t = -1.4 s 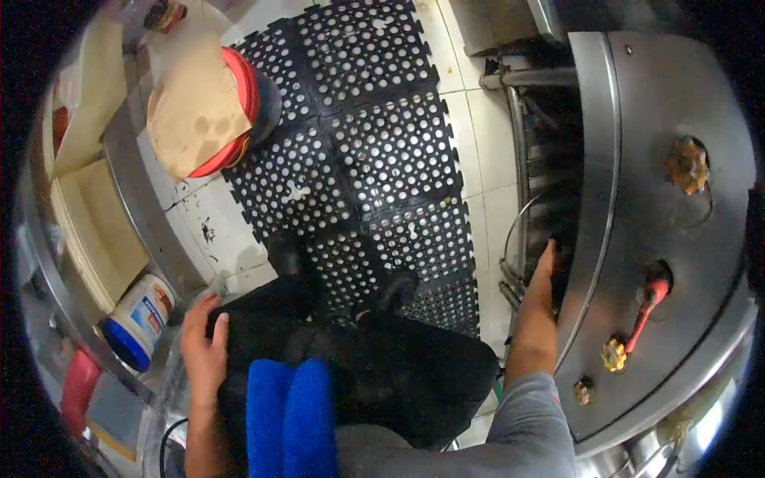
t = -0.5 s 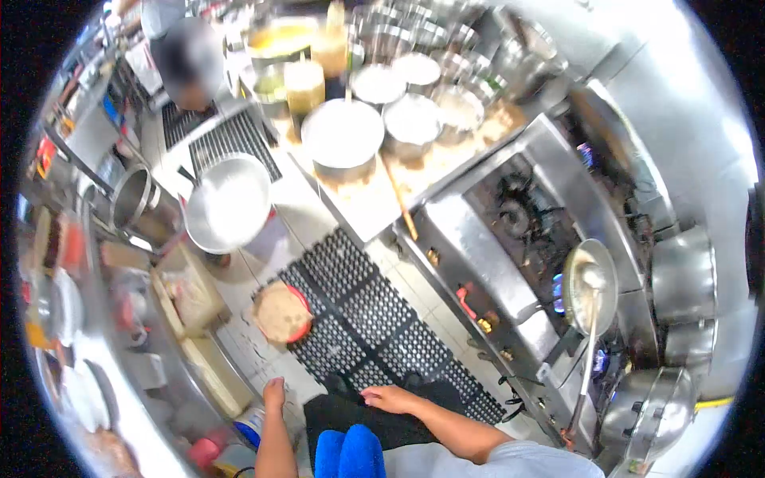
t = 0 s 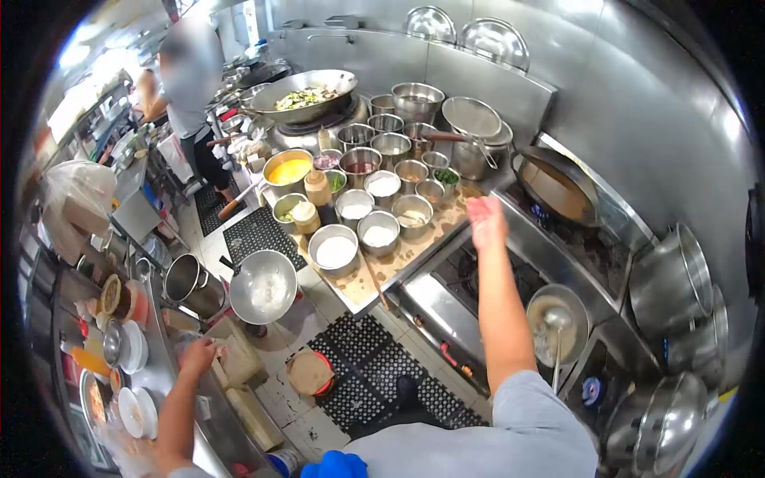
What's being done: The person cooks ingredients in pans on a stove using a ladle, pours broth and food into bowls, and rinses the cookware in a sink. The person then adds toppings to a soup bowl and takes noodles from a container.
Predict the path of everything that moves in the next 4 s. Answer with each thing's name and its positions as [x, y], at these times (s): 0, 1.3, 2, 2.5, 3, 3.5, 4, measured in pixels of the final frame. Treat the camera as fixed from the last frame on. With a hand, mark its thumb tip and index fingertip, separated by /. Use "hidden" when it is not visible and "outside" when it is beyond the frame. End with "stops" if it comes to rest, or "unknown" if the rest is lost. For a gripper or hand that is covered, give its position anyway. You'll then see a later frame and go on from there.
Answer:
round mesh skimmer with metal handle: [471, 117] [608, 174] [602, 193] [585, 199] [594, 179] [578, 182] [592, 149]
dark fried food scraps: hidden hidden hidden [568, 198] [578, 169] [566, 173] [582, 133]
right hand: [492, 198]/[479, 201] [631, 248]/[636, 243] [622, 252]/[625, 250] [604, 255]/[608, 255] [596, 243]/[599, 245] [588, 234]/[591, 237] [593, 209]/[595, 214]

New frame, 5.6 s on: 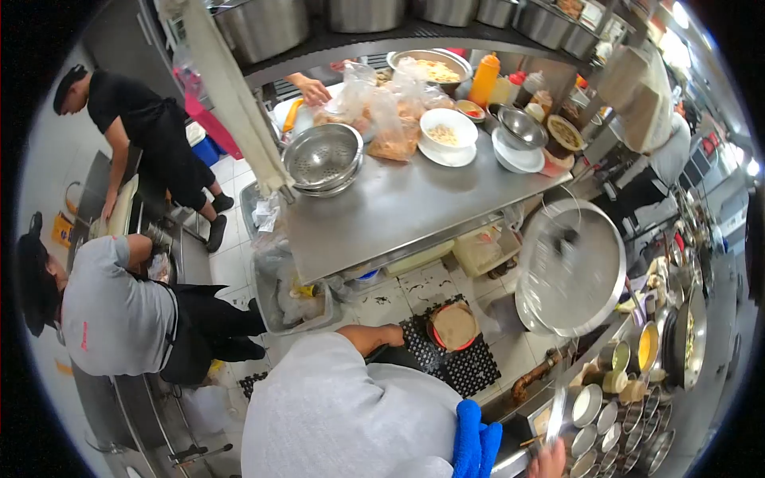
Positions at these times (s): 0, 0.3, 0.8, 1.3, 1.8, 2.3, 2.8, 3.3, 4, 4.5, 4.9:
round mesh skimmer with metal handle: [571, 268] [412, 129] [386, 114] [607, 314] hidden [646, 473] outside stops
dark fried food scraps: [567, 238] [386, 117] [321, 179] [321, 179] [321, 179] [321, 179] [321, 179] [321, 179] hidden hidden hidden
left hand: [401, 345]/[394, 342] [385, 339]/[378, 339] [380, 341]/[371, 340] [398, 342]/[388, 338] [423, 356]/[422, 354] [414, 368]/[407, 364] [389, 353]/[378, 347] [433, 301]/[426, 299] [437, 325]/[437, 320] [409, 391]/[407, 385] [416, 380]/[413, 375]
right hand: [544, 453]/[552, 440] [493, 310]/[501, 298] [458, 281]/[465, 269] [532, 464]/[538, 454] outside outside outside [583, 448]/[581, 439] outside outside outside

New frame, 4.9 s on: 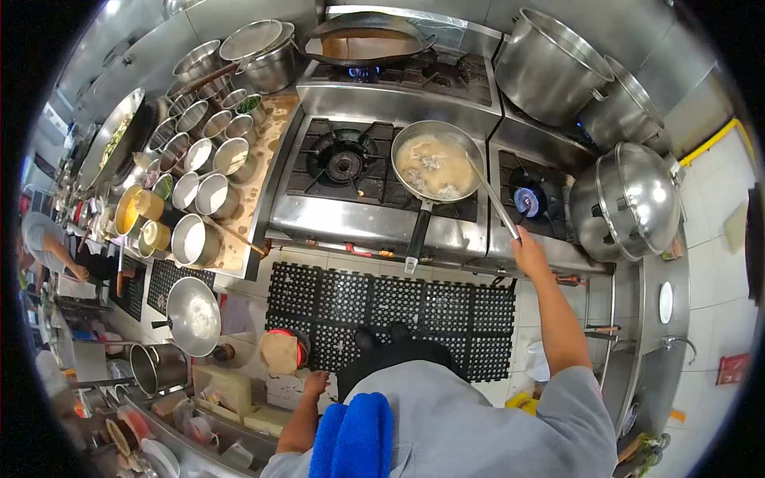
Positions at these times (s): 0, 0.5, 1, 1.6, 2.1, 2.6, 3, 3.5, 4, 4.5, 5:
long steel ladle: [493, 197] [476, 223] [482, 197] [494, 164] [494, 197] [495, 201] [508, 174] [505, 183] [505, 208] [480, 215] [479, 184]
left hand: [326, 373]/[327, 376] [346, 322]/[351, 324] [395, 265]/[400, 266] [403, 265]/[413, 269] [381, 298]/[392, 300] [387, 304]/[396, 305] [381, 312]/[390, 313] [380, 312]/[389, 314] [383, 311]/[391, 313] [385, 299]/[394, 301] [387, 274]/[397, 278]
right hand: [513, 242]/[518, 226] [506, 261]/[497, 264] [505, 237]/[496, 239] [522, 219]/[522, 201] [516, 242]/[511, 236] [520, 243]/[512, 244] [529, 228]/[526, 217] [529, 236]/[531, 218] [528, 256]/[528, 248] [514, 246]/[499, 250] [518, 224]/[507, 222]

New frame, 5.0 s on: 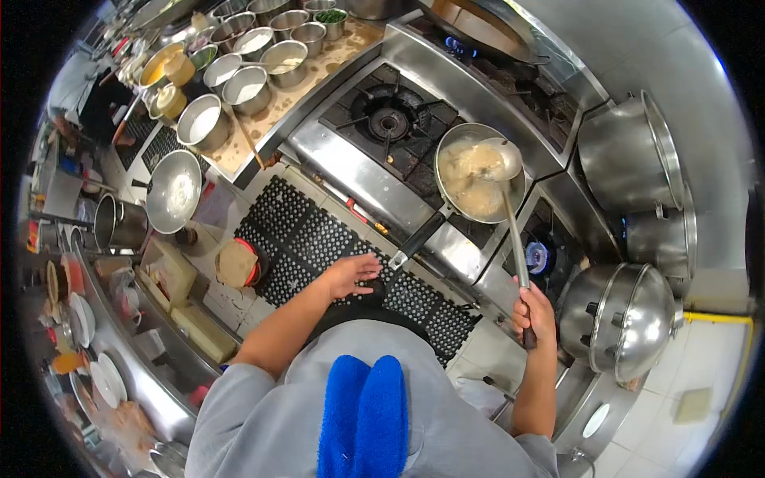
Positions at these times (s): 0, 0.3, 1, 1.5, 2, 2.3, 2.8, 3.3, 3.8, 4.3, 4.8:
frying pan with black handle: [479, 173] [479, 173] [479, 173] [480, 173] [481, 173] [473, 177] [341, 187] [127, 321] [117, 405] [122, 410] [131, 411]
long steel ladle: [514, 229] [533, 214] [498, 223] [498, 228] [533, 219] [526, 219] [392, 210] [132, 301] [83, 364] [84, 358] [91, 367]
left hand: [372, 255]/[379, 263] [410, 226]/[416, 237] [437, 240]/[430, 247] [436, 233]/[436, 237] [441, 235]/[436, 243] [431, 256]/[420, 258] [327, 342]/[321, 347] [205, 424]/[208, 428] [161, 433]/[169, 441] [138, 416]/[144, 420] [143, 410]/[148, 415]
right hand: [525, 289]/[515, 279] [538, 281]/[535, 270] [509, 284]/[505, 275] [520, 294]/[506, 283] [534, 298]/[537, 280] [539, 300]/[547, 278] [495, 294]/[488, 259] [206, 319]/[178, 296] [93, 331]/[84, 325] [70, 310]/[70, 311] [64, 323]/[76, 325]

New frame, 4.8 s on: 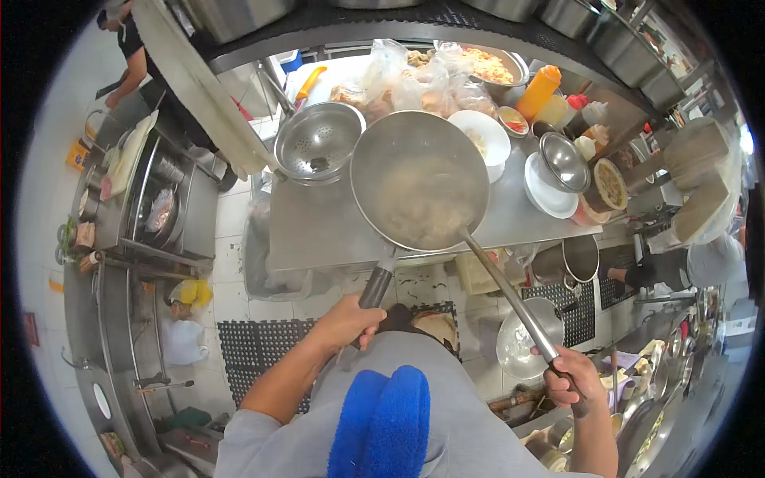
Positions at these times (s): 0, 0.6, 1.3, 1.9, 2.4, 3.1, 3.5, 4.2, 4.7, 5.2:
frying pan with black handle: [420, 182] [413, 172] [420, 167] [417, 170] [412, 166] [403, 169] [404, 169] [415, 161] [405, 153] [415, 131]
long steel ladle: [500, 281] [505, 249] [554, 179] [545, 176] [517, 194] [489, 268] [485, 268] [550, 192] [556, 184] [551, 185]
left hand: [384, 315]/[373, 321] [385, 313]/[376, 313] [391, 307]/[383, 310] [388, 312]/[376, 321] [382, 306]/[375, 306] [377, 303]/[370, 303] [380, 303]/[372, 306] [387, 299]/[381, 300] [378, 297]/[372, 300] [384, 275]/[375, 280]
right hand: [559, 360]/[538, 353] [574, 332]/[547, 326] [596, 232]/[579, 230] [575, 244]/[571, 229] [578, 290]/[579, 259] [547, 346]/[536, 335] [554, 349]/[530, 343] [600, 268]/[580, 260] [582, 234]/[573, 234] [575, 257]/[581, 230]

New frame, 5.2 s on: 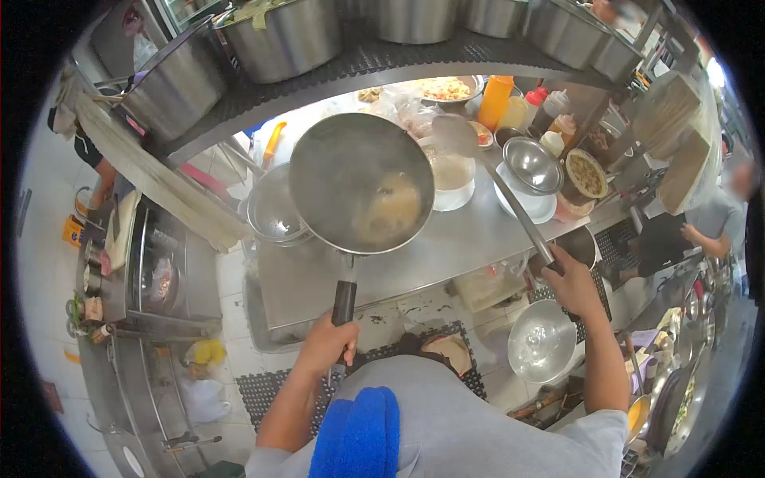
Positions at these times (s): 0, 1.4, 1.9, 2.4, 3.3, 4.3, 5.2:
frying pan with black handle: [361, 184] [439, 115] [445, 114] [424, 113] [227, 371] [111, 437] [103, 411]
long steel ladle: [512, 201] [507, 201] [508, 215] [533, 225] [339, 357] [91, 406] [90, 412]
left hand: [358, 327]/[351, 332] [383, 209]/[372, 204] [387, 199]/[374, 191] [385, 192]/[374, 190] [232, 463]/[228, 464] [140, 452]/[145, 459] [115, 412]/[116, 415]
right hand: [551, 268]/[552, 240] [537, 262]/[542, 233] [552, 289]/[555, 259] [554, 306]/[544, 289] [396, 434]/[380, 416] [101, 400]/[102, 400] [95, 413]/[98, 410]

